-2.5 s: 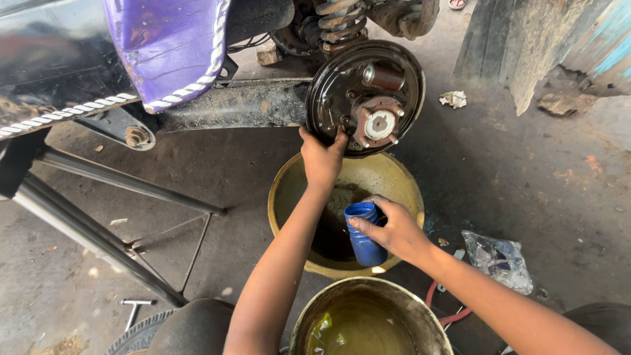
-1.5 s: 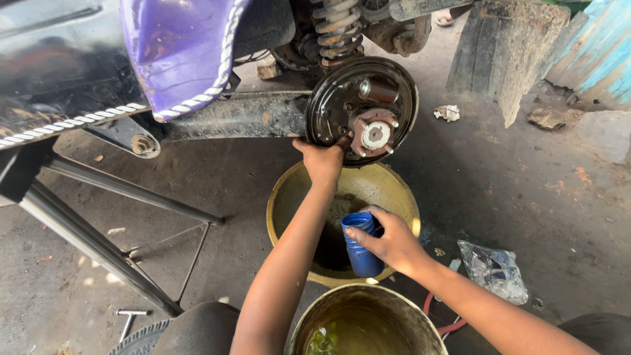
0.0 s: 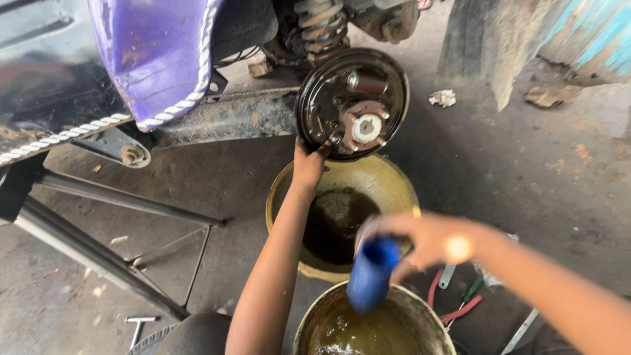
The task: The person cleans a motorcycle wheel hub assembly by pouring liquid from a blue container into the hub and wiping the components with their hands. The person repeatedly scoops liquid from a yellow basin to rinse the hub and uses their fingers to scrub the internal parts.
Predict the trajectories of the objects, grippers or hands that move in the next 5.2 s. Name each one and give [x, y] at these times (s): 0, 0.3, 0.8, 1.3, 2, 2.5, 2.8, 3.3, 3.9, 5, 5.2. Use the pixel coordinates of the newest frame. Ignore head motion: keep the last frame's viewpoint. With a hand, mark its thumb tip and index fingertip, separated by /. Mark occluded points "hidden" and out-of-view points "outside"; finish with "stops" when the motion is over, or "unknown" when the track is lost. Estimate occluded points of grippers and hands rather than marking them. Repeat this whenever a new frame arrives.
blue plastic container: [372, 273] [436, 160] [424, 109] [428, 116] [437, 118] [434, 140] [413, 123] [423, 120] [416, 131] [426, 117] [439, 111]
left hand: [329, 141]/[314, 133] [325, 143]/[317, 131] [379, 115]/[374, 102] [341, 131]/[343, 126] [348, 122]/[338, 133] [358, 112]/[340, 139] [377, 110]/[374, 102] [351, 123]/[340, 105] [350, 129]/[337, 138] [357, 117]/[352, 117] [349, 130]/[350, 120]
right hand: [394, 289]/[358, 253] [449, 161]/[427, 130] [404, 96]/[402, 93] [429, 100]/[417, 92] [430, 99]/[427, 94] [409, 134]/[407, 127] [384, 111]/[390, 107] [409, 100]/[410, 98] [402, 117]/[401, 109] [412, 95]/[406, 90] [432, 89]/[422, 86]

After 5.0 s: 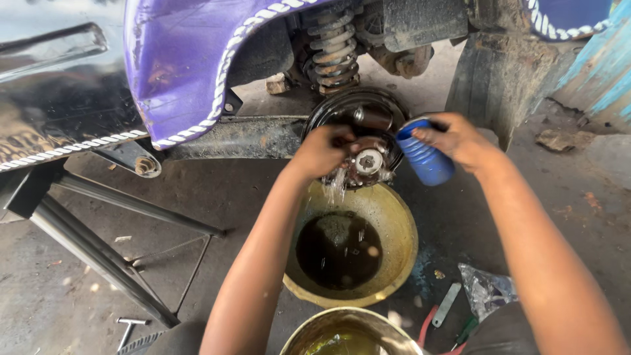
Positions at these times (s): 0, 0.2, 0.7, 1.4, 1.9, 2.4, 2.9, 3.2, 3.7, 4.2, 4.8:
blue plastic container: [425, 153] [438, 148] [436, 170] [426, 129] [459, 137] [427, 131] [363, 159] [331, 171] [314, 163] [353, 120] [383, 94]
left hand: [358, 148]/[353, 147] [348, 161]/[351, 151] [365, 145]/[363, 139] [396, 112]/[384, 93] [387, 122]/[372, 109] [408, 104]/[371, 110] [388, 192]/[370, 152] [354, 194]/[339, 168] [336, 187]/[314, 159] [359, 151]/[330, 129] [374, 120]/[365, 86]
right hand: [412, 131]/[408, 125] [432, 128]/[423, 122] [428, 162]/[418, 149] [408, 102]/[417, 113] [452, 103]/[464, 110] [425, 110]/[431, 105] [365, 175]/[360, 136] [414, 141]/[391, 112] [421, 147]/[398, 129] [413, 164]/[398, 151] [414, 137]/[390, 113]

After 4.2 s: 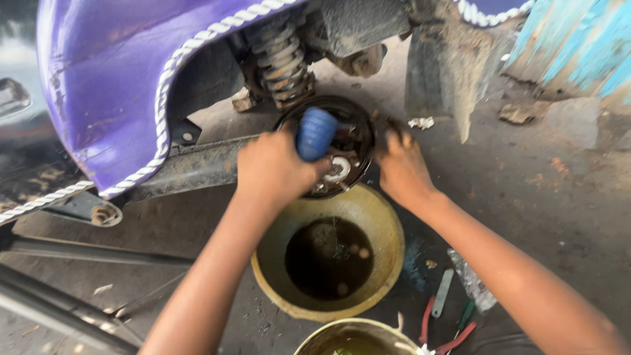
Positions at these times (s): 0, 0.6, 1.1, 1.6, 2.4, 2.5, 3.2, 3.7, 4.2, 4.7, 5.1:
blue plastic container: [314, 135] [342, 103] [254, 162] [252, 163] [217, 165] [207, 165] [226, 167] [220, 169] [222, 176] [228, 176] [245, 178]
left hand: [326, 166]/[294, 147] [338, 131]/[323, 97] [277, 177]/[233, 163] [277, 177]/[237, 168] [249, 176]/[202, 170] [239, 175]/[196, 175] [255, 182]/[209, 174] [250, 182]/[203, 178] [249, 188]/[205, 181] [252, 188]/[210, 179] [270, 193]/[225, 177]
right hand: [385, 167]/[368, 156] [382, 140]/[354, 120] [388, 151]/[367, 134] [382, 177]/[374, 167] [383, 178]/[378, 166] [373, 188]/[364, 169] [347, 216]/[342, 204] [388, 184]/[383, 166] [395, 137]/[374, 127] [373, 191]/[358, 182] [398, 112]/[355, 118]

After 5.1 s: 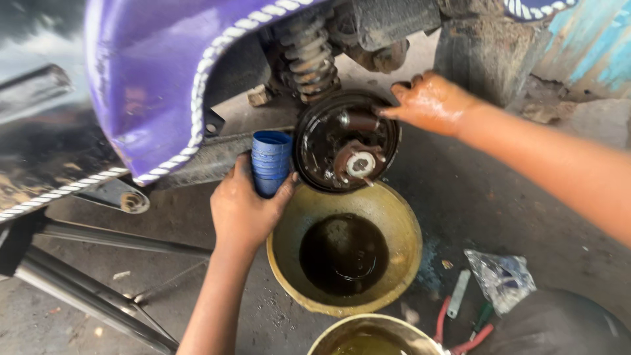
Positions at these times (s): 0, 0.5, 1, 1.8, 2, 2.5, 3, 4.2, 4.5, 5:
blue plastic container: [270, 163] [268, 161] [278, 166] [407, 112] [381, 95] [415, 245] outside [355, 273] [354, 242] [339, 229]
left hand: [295, 178]/[251, 161] [292, 177]/[251, 164] [302, 180]/[261, 162] [312, 122]/[287, 98] [343, 106]/[316, 86] [339, 126]/[314, 104] [339, 125]/[318, 102] [301, 159]/[289, 148] [317, 155]/[298, 151] [308, 157]/[295, 150]
right hand: [423, 102]/[378, 107] [370, 217]/[367, 186] [399, 158]/[400, 159] [392, 126]/[400, 98] [359, 106]/[383, 79] [397, 249]/[388, 218] outside/[360, 350] [363, 302]/[341, 258] [340, 235]/[338, 220] [337, 231]/[334, 208]

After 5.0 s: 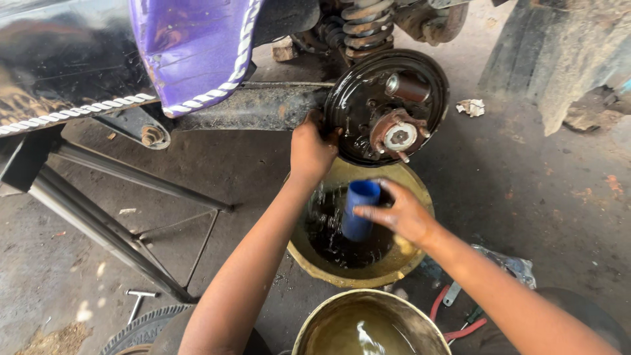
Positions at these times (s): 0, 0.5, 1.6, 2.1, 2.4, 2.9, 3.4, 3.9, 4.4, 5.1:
blue plastic container: [360, 210] [343, 223] [352, 260] [353, 269] [347, 274] [351, 260] [352, 257] [359, 257] [378, 250] [404, 179]
left hand: [340, 131]/[327, 120] [340, 130]/[325, 126] [346, 178]/[338, 123] [338, 177]/[339, 126] [336, 179]/[339, 129] [345, 162]/[343, 105] [338, 177]/[335, 129] [339, 180]/[333, 132] [351, 178]/[353, 151] [374, 166]/[372, 163]
right hand: [358, 212]/[358, 188] [338, 222]/[342, 203] [344, 263]/[348, 237] [346, 273]/[348, 248] [340, 277]/[344, 251] [347, 264]/[350, 239] [347, 261]/[351, 239] [354, 260]/[357, 240] [374, 251]/[376, 232] [390, 169]/[397, 152]

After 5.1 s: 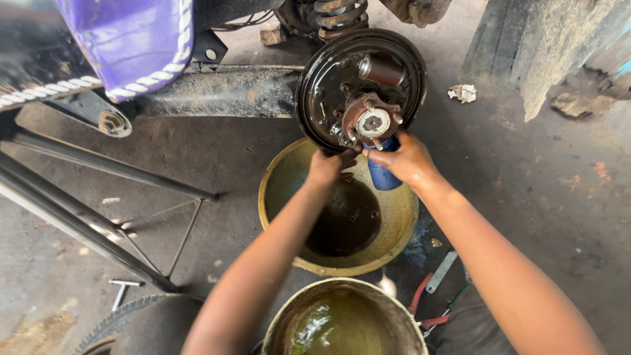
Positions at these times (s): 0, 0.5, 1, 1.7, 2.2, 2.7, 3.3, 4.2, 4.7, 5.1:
blue plastic container: [383, 164] [431, 162] [418, 148] [410, 152] [411, 160] [408, 161] [410, 161] [419, 182] [426, 177] [403, 162]
left hand: [354, 151]/[353, 148] [357, 145]/[352, 136] [358, 144]/[349, 133] [358, 145]/[350, 136] [360, 143]/[352, 135] [357, 145]/[354, 140] [359, 145]/[340, 134] [345, 148]/[327, 151] [352, 169]/[348, 170] [360, 144]/[352, 130]
right hand: [366, 153]/[376, 136] [420, 155]/[434, 136] [406, 143]/[418, 124] [399, 146]/[409, 128] [394, 155]/[403, 135] [393, 156]/[403, 137] [395, 156]/[408, 136] [406, 182]/[417, 164] [404, 183]/[407, 167] [383, 163]/[388, 145]

